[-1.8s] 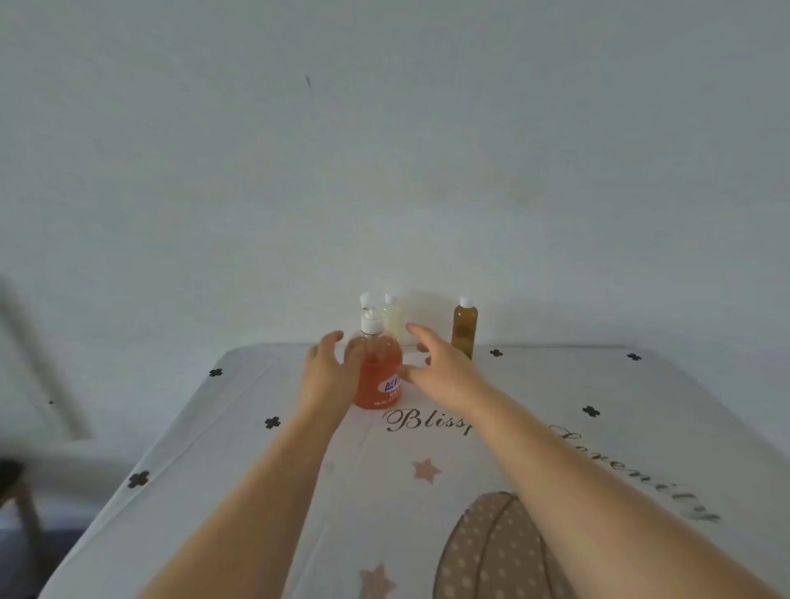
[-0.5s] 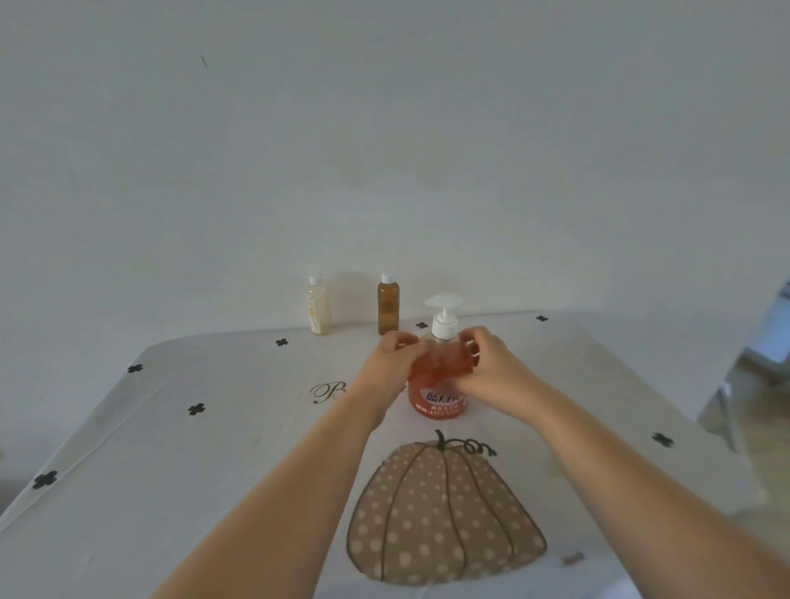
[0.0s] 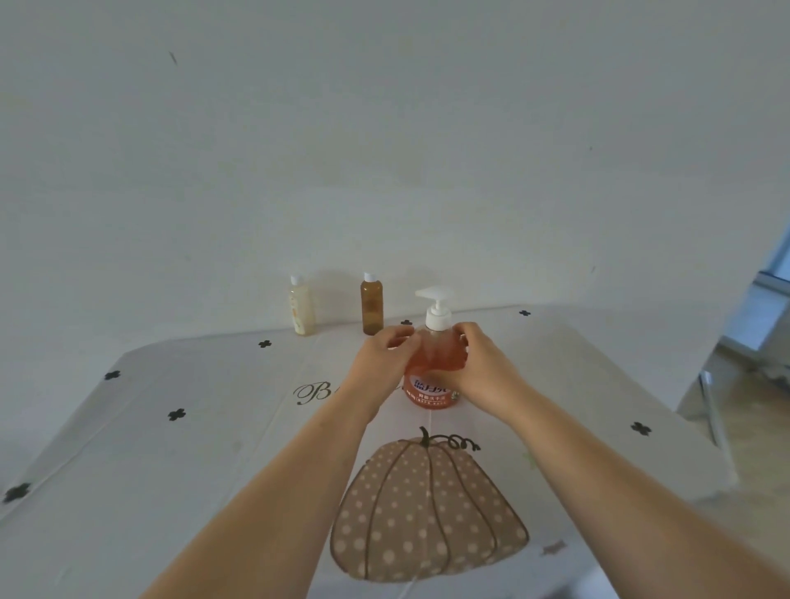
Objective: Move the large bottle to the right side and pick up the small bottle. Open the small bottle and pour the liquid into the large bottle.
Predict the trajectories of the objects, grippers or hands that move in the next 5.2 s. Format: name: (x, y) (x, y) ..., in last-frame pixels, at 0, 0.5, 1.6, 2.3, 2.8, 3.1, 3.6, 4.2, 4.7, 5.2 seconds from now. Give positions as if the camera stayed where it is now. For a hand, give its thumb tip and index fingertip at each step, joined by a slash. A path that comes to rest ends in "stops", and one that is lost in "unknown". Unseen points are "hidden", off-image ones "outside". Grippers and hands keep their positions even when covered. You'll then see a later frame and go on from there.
small clear bottle: (301, 309) (301, 309) (301, 320) (346, 363) (379, 374) (378, 377) (385, 375) (397, 373) (386, 366) (383, 329)
small white bottle cap: (296, 280) (296, 280) (297, 284) (368, 342) (413, 363) (414, 366) (424, 365) (481, 356) (497, 382) (511, 404)
left hand: (420, 334)/(419, 328) (316, 317)/(325, 319) (296, 308)/(292, 293) (360, 378)/(348, 345) (398, 394)/(391, 353) (394, 397)/(391, 356) (401, 393)/(399, 356) (413, 384)/(405, 364) (405, 378)/(394, 351) (392, 339)/(384, 308)
right hand: (414, 379)/(446, 338) (374, 325)/(364, 325) (321, 312)/(314, 307) (379, 320)/(382, 356) (410, 342)/(414, 349) (415, 370)/(415, 362) (421, 360)/(424, 360) (478, 360)/(475, 347) (505, 411)/(512, 391) (440, 278)/(430, 272)

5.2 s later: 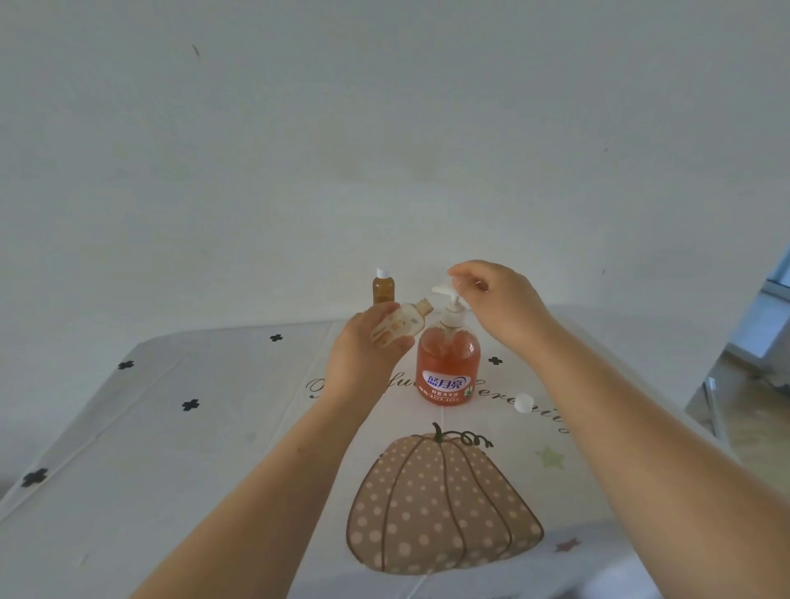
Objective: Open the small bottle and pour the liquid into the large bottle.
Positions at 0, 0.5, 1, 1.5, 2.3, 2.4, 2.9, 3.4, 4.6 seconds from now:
small clear bottle: (399, 324) (404, 305) (402, 305) (396, 306) (394, 306) (393, 306) (390, 313) (389, 305) (390, 306)
left hand: (408, 334)/(399, 304) (414, 318)/(403, 282) (411, 324)/(406, 292) (400, 329)/(396, 297) (399, 327)/(394, 300) (398, 326)/(393, 300) (395, 329)/(391, 308) (389, 318)/(383, 306) (379, 315)/(384, 299)
right hand: (457, 275)/(446, 269) (453, 279)/(445, 287) (435, 247)/(430, 242) (434, 277)/(427, 281) (440, 254)/(436, 271) (435, 266)/(432, 282) (437, 291)/(430, 301) (435, 273)/(433, 296) (435, 270)/(433, 292)

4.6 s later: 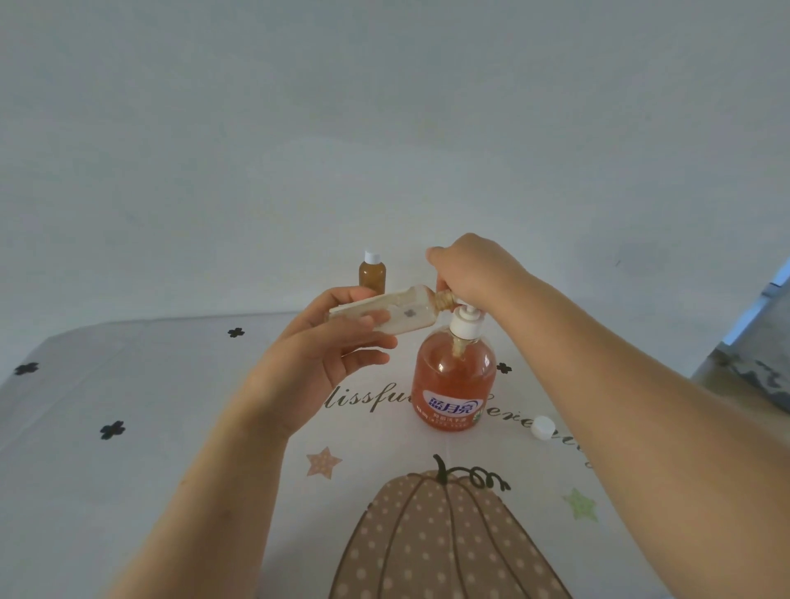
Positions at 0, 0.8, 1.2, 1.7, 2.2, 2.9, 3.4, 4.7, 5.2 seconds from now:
left hand: (373, 326)/(380, 302) (367, 310)/(374, 291) stops
right hand: (441, 260)/(436, 287) (440, 244)/(441, 279) (437, 253)/(438, 289) (436, 246)/(437, 282) (442, 261)/(439, 289) (440, 261)/(437, 286) (437, 255)/(440, 279) stops

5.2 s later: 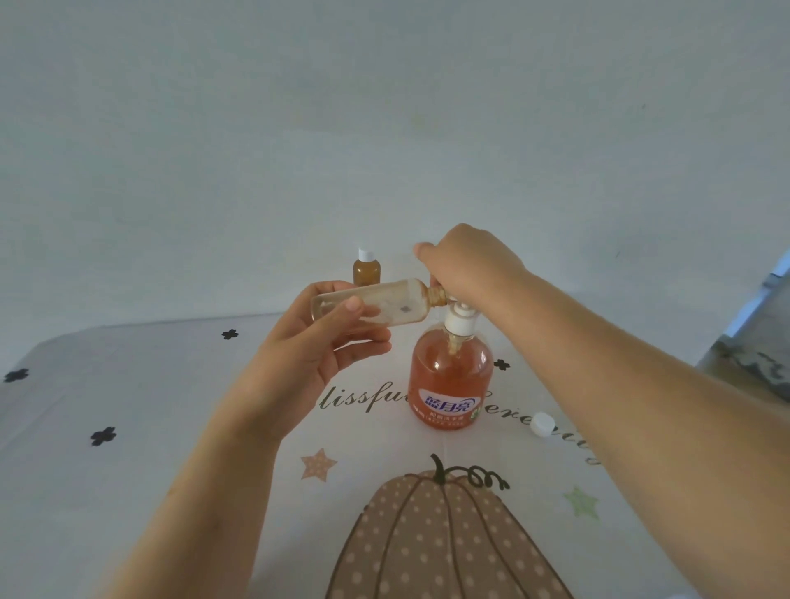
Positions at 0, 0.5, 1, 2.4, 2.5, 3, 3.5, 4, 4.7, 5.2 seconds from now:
right hand: (428, 247)/(434, 279) (431, 256)/(433, 276) (435, 253)/(436, 275) (429, 244)/(438, 276) (430, 245)/(437, 278) (435, 247)/(436, 279) (433, 244)/(442, 281) (434, 242)/(440, 278) (438, 255)/(423, 258) (438, 237)/(440, 258)

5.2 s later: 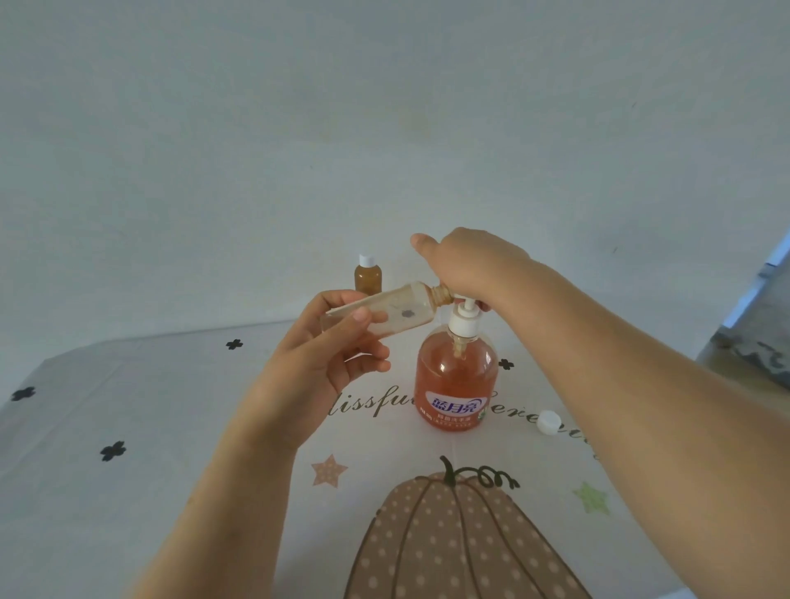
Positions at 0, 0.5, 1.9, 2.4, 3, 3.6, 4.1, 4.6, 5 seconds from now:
left hand: (368, 316)/(372, 306) (369, 325)/(372, 311) (369, 333)/(371, 308) (370, 323)/(374, 297) stops
right hand: (438, 240)/(441, 260) (426, 266)/(440, 294) (446, 276)/(436, 293) (434, 257)/(438, 292) (438, 266)/(432, 291) (443, 271)/(434, 291) (435, 246)/(440, 285) (446, 275)/(436, 290) (431, 247)/(431, 281)

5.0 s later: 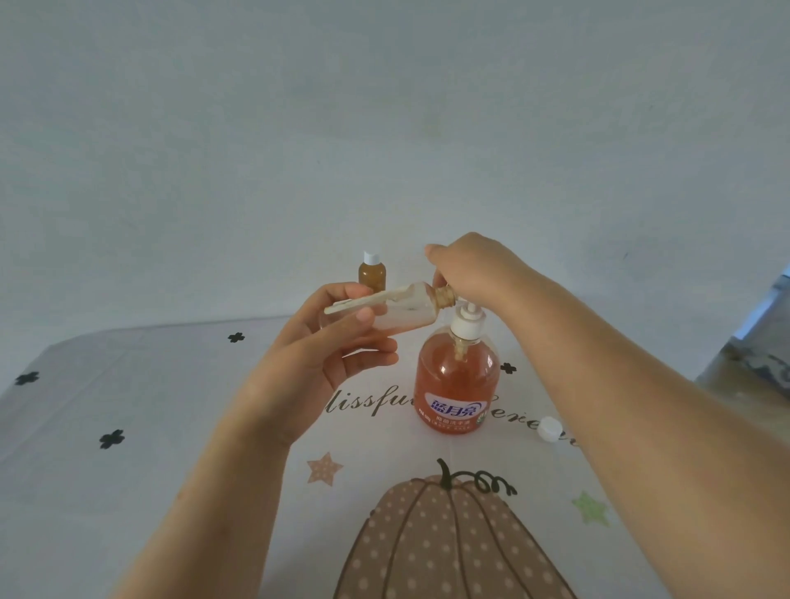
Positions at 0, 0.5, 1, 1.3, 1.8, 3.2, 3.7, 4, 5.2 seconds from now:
right hand: (436, 247)/(435, 281) (436, 263)/(434, 288) (432, 256)/(433, 284) (429, 256)/(435, 282) (439, 273)/(433, 294) (428, 252)/(434, 284) (428, 261)/(432, 294) (427, 245)/(436, 281) (429, 257)/(434, 285)

